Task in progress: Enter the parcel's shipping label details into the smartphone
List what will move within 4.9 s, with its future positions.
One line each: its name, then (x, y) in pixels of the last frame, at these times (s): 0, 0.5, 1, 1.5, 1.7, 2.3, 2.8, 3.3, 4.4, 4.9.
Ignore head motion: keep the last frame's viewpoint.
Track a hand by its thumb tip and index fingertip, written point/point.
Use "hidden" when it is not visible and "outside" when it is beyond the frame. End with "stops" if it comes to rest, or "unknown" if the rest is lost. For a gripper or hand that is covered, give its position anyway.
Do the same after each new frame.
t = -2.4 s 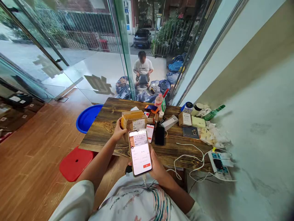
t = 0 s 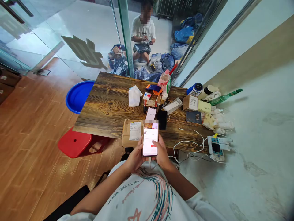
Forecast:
left hand: (143, 144)/(145, 134) (145, 146)/(147, 134) (143, 145)/(145, 134) (144, 145)/(145, 135) (143, 147)/(146, 135) (142, 149)/(145, 134) (141, 149)/(144, 135) (141, 151)/(144, 135) stops
right hand: (152, 141)/(153, 133) (152, 143)/(151, 137) (149, 144)/(149, 136) (148, 146)/(149, 139) (147, 146)/(149, 138) (151, 145)/(149, 139) (147, 150)/(148, 139) (145, 151)/(149, 138) (150, 145)/(149, 138) (147, 147)/(149, 137)

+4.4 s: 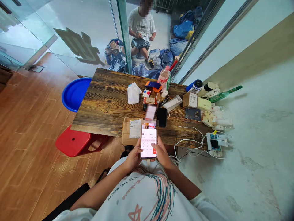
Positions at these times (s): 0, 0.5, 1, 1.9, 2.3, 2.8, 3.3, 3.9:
right hand: (151, 143)/(150, 136) (148, 145)/(150, 136) (150, 144)/(151, 135) (151, 142)/(150, 136) (152, 145)/(150, 135) (152, 148)/(150, 137) (155, 148)/(150, 136) (154, 164)/(151, 148)

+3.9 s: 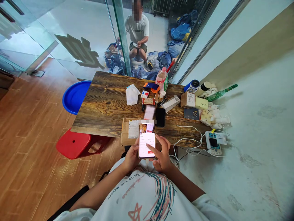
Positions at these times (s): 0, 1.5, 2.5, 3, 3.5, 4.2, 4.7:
smartphone with white charging cable: (147, 141) (147, 140) (148, 141) (153, 143) (152, 142) (151, 142) (149, 141)
left hand: (139, 147)/(146, 134) (140, 146)/(145, 132) (141, 149)/(146, 133) (148, 153)/(151, 134) (147, 145)/(150, 136) (145, 145)/(148, 135) (142, 145)/(146, 135)
right hand: (151, 161)/(148, 146) (152, 157)/(148, 149) (147, 148)/(150, 137) (155, 149)/(154, 136) (154, 147)/(153, 138) (156, 149)/(152, 137) (160, 153)/(160, 139)

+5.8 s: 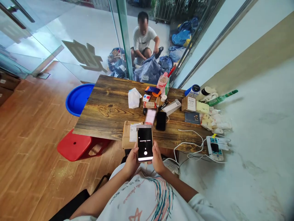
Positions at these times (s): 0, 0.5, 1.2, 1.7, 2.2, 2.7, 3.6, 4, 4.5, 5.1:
smartphone with white charging cable: (145, 144) (133, 143) (132, 143) (132, 143) (132, 144) (133, 144) (143, 144) (149, 147) (151, 150) (150, 151)
left hand: (139, 147)/(143, 139) (129, 146)/(133, 142) (126, 146)/(132, 140) (126, 146)/(131, 139) (127, 147)/(131, 139) (127, 147)/(133, 141) (136, 147)/(140, 138) (142, 150)/(147, 141) (144, 153)/(149, 145) (143, 156)/(148, 145)
right hand: (153, 146)/(149, 140) (141, 143)/(137, 139) (137, 146)/(136, 138) (134, 154)/(135, 138) (134, 152)/(136, 138) (138, 152)/(136, 137) (157, 140)/(155, 142) (150, 152)/(152, 141) (153, 157)/(153, 144) (152, 149)/(150, 145)

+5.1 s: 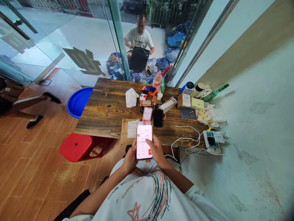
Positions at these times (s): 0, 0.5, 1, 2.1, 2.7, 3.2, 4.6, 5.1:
smartphone with white charging cable: (144, 142) (144, 141) (144, 140) (143, 138) (142, 137) (143, 134) (139, 130) (141, 129)
left hand: (137, 145)/(142, 136) (138, 144)/(141, 134) (139, 142)/(142, 133) (137, 142)/(140, 132) (135, 140)/(141, 132) (134, 136)/(136, 130) (132, 136)/(131, 127) unknown
right hand: (146, 140)/(145, 137) (149, 145)/(144, 138) (149, 143)/(144, 136) (146, 133)/(143, 131) (151, 134)/(146, 131) (150, 130)/(143, 128) (143, 129)/(140, 127) unknown

